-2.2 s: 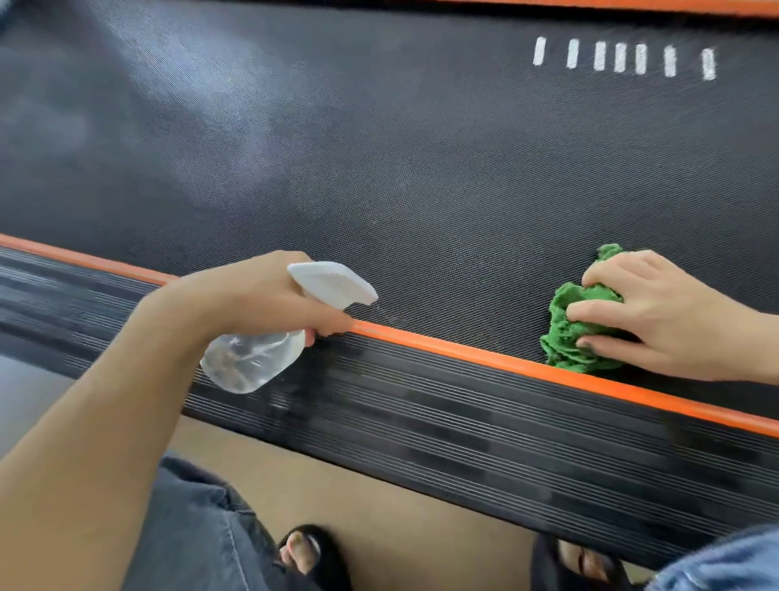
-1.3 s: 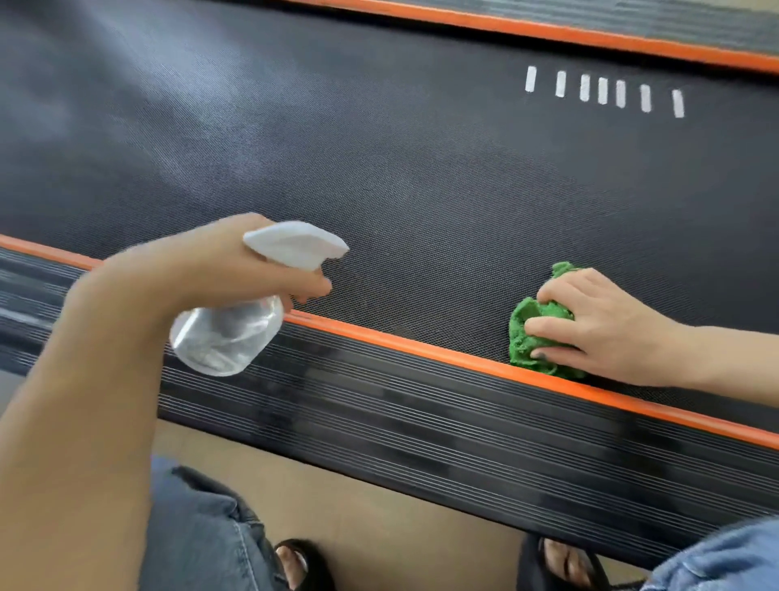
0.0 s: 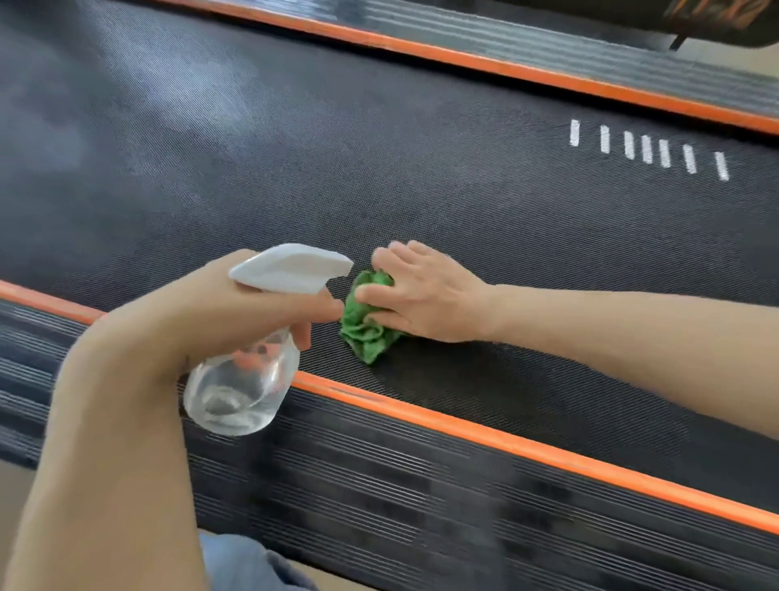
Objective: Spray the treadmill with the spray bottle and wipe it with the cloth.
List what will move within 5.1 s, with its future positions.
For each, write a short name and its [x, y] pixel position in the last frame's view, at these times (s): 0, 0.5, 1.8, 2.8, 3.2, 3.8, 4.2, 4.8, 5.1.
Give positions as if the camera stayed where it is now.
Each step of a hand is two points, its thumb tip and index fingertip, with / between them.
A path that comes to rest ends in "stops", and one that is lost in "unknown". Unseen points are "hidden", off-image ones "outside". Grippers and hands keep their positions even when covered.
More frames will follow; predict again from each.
clear spray bottle with white trigger head: [262, 347] [261, 345] [298, 281] [297, 299] [252, 294] [205, 300] [209, 304] [218, 307] [193, 309]
green cloth: [369, 317] [506, 377] [406, 213] [377, 318] [361, 249] [327, 190] [304, 320] [309, 320] [353, 194]
left hand: [359, 310]/[315, 333] [348, 306]/[322, 331] [337, 206]/[325, 239] [339, 222]/[321, 265] [283, 208]/[277, 248] [222, 206]/[219, 252] [226, 208]/[226, 248] [234, 214]/[233, 254] [210, 213]/[212, 239]
right hand: [369, 310]/[368, 290] [514, 397]/[493, 378] [413, 212]/[431, 203] [387, 306]/[406, 296] [371, 240]/[394, 244] [333, 183]/[356, 184] [299, 302]/[322, 290] [306, 313]/[330, 302] [359, 188]/[384, 192]

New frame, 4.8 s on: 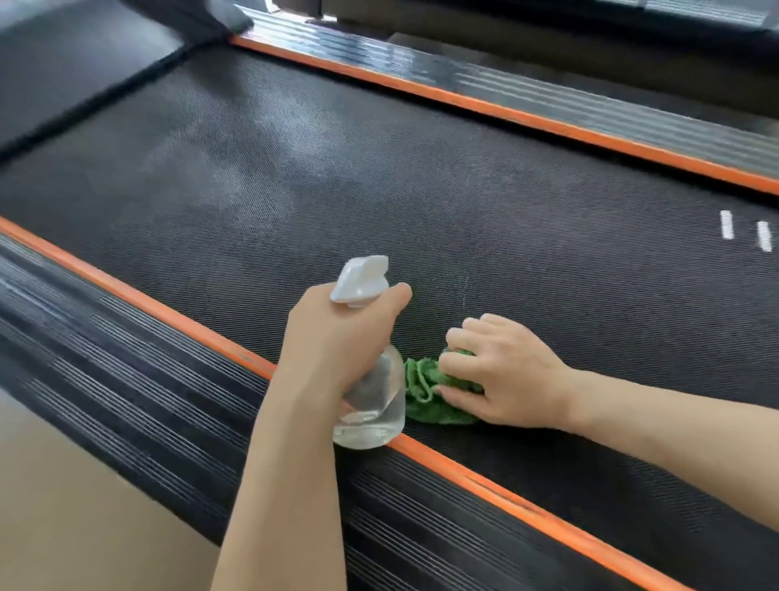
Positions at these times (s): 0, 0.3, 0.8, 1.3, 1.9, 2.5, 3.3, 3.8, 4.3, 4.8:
clear spray bottle with white trigger head: [371, 372] [352, 371] [291, 384] [221, 402] [219, 405] [234, 401] [264, 316] [235, 386] [279, 437] [243, 369]
green cloth: [436, 390] [483, 261] [494, 349] [494, 350] [274, 262] [308, 315] [317, 297] [341, 324] stops
left hand: [410, 283]/[387, 316] [389, 279]/[376, 301] [299, 283]/[294, 330] [228, 301]/[223, 346] [228, 295]/[218, 341] [246, 298]/[234, 341] [272, 298]/[257, 334] [267, 305]/[251, 349] [312, 331]/[298, 373] [270, 283]/[265, 300]
right hand: [436, 383]/[459, 374] [493, 257]/[514, 262] [507, 343]/[528, 347] [503, 339]/[526, 347] [280, 258]/[302, 251] [304, 305]/[327, 297] [325, 288]/[347, 286] [347, 310]/[371, 308] stops

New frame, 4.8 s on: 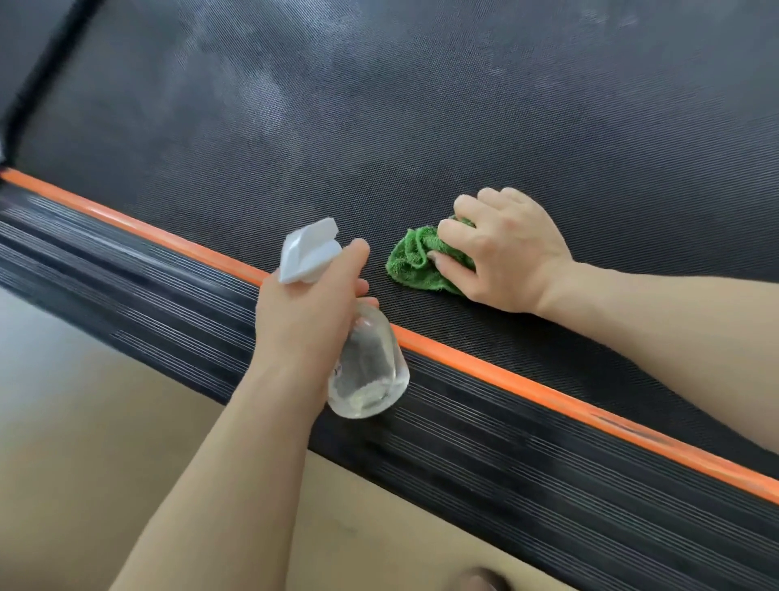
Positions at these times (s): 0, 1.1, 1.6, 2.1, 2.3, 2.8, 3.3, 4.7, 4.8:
clear spray bottle with white trigger head: [355, 335] [287, 268] [223, 251] [204, 222] [185, 211] [94, 207] [155, 191] [164, 283] [166, 284]
green cloth: [426, 258] [420, 293] [395, 185] [408, 200] [374, 206] [194, 100] [274, 217] [285, 252] [312, 268]
left hand: [363, 241]/[359, 257] [300, 178]/[303, 202] [241, 170]/[247, 194] [215, 141]/[206, 156] [185, 134]/[185, 165] [50, 132]/[71, 152] [112, 127]/[135, 149] [163, 201]/[195, 235] [162, 202]/[195, 236]
right hand: [433, 244]/[457, 233] [421, 278]/[447, 271] [403, 171]/[433, 178] [417, 182]/[449, 195] [375, 184]/[407, 191] [190, 84]/[219, 78] [259, 207]/[286, 194] [281, 246]/[305, 230] [301, 261]/[325, 244]

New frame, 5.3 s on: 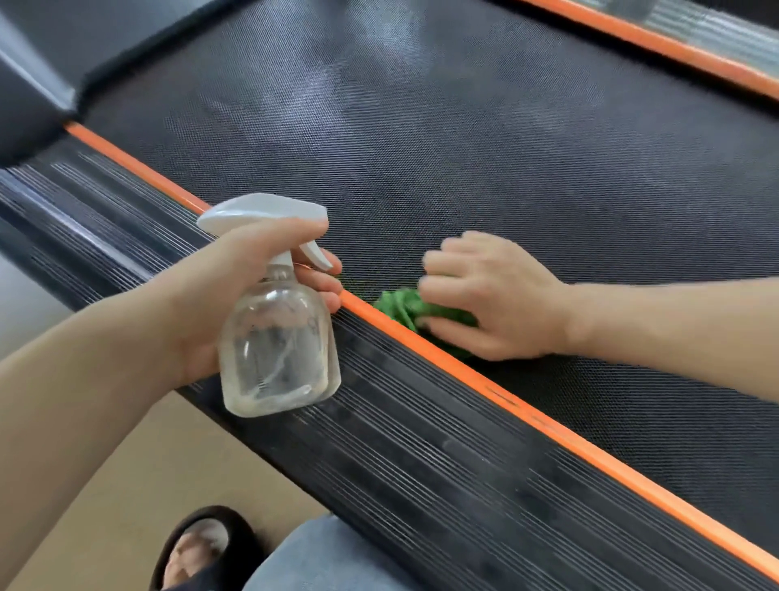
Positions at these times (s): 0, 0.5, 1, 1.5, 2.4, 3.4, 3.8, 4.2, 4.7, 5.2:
clear spray bottle with white trigger head: [278, 314] [265, 319] [236, 263] [189, 237] [120, 210] [138, 205] [139, 204] [88, 192] [78, 159] [102, 165]
green cloth: [420, 316] [370, 276] [397, 271] [398, 294] [197, 134] [255, 201] [152, 111] [168, 119] [262, 189] [315, 198]
left hand: [330, 220]/[342, 271] [306, 219]/[323, 270] [261, 167]/[268, 215] [196, 132]/[207, 178] [62, 114]/[116, 145] [96, 104]/[141, 145] [94, 112]/[137, 141] [22, 91]/[80, 132] [23, 50]/[68, 103] [47, 77]/[89, 123]
right hand: [419, 311]/[446, 302] [367, 270]/[396, 263] [400, 256]/[429, 254] [399, 288]/[430, 290] [201, 126]/[231, 128] [237, 204]/[269, 194] [158, 106]/[190, 112] [165, 104]/[201, 108] [255, 169]/[291, 173] [307, 175]/[345, 184]

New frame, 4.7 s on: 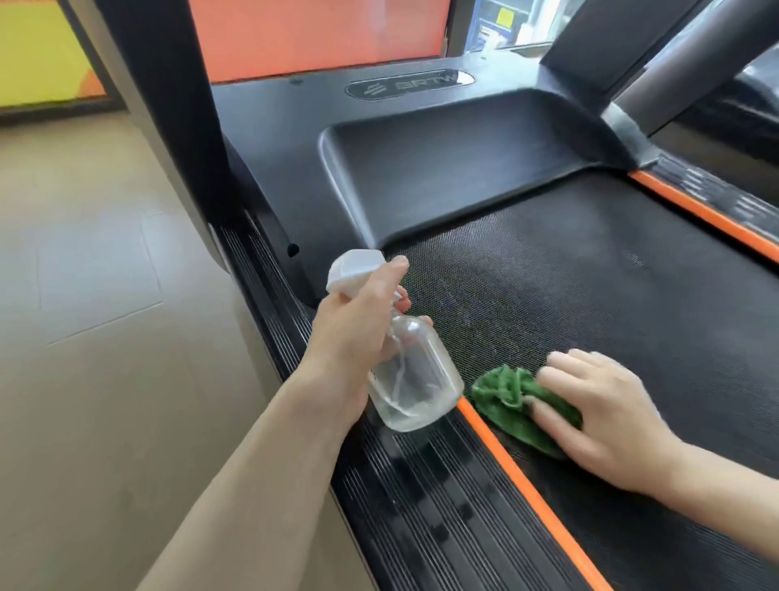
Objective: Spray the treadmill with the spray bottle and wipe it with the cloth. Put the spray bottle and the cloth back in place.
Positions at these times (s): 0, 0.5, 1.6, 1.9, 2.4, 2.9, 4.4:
clear spray bottle with white trigger head: [399, 347] [403, 347] [400, 353] [399, 352] [354, 436] [196, 589] hidden
green cloth: [521, 407] [579, 445] [428, 310] [406, 288] [447, 329] [378, 452] outside
left hand: [412, 258]/[413, 297] [405, 271]/[407, 306] [392, 273]/[400, 305] [390, 273]/[393, 303] [358, 345]/[361, 374] [241, 410]/[253, 499] outside
right hand: [527, 390]/[557, 404] [585, 423]/[616, 441] [426, 314]/[447, 313] [413, 294]/[433, 302] [458, 325]/[477, 332] [318, 345]/[315, 412] outside

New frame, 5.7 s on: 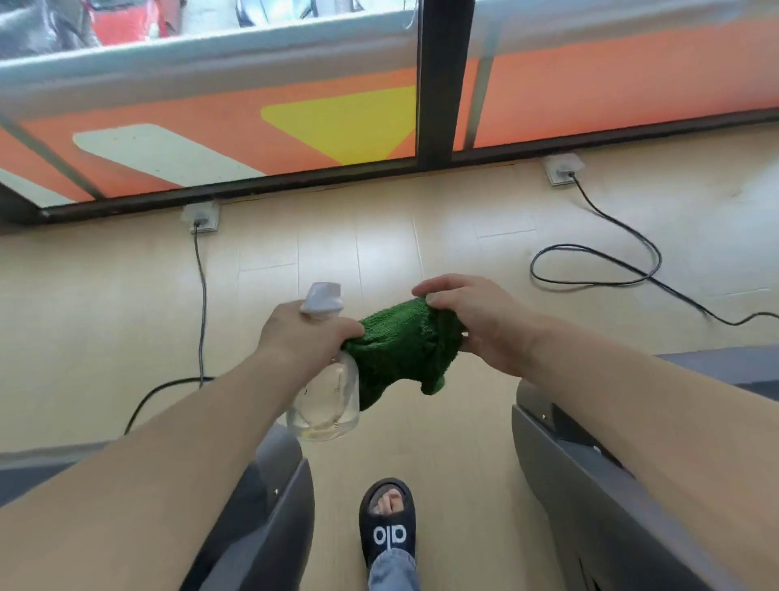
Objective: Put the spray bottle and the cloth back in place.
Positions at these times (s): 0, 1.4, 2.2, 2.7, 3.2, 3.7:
clear spray bottle with white trigger head: [325, 372] outside outside outside outside outside
green cloth: [404, 347] outside outside outside outside outside
left hand: [365, 326]/[340, 333] outside outside outside outside outside
right hand: [431, 304]/[411, 295] outside outside outside outside outside

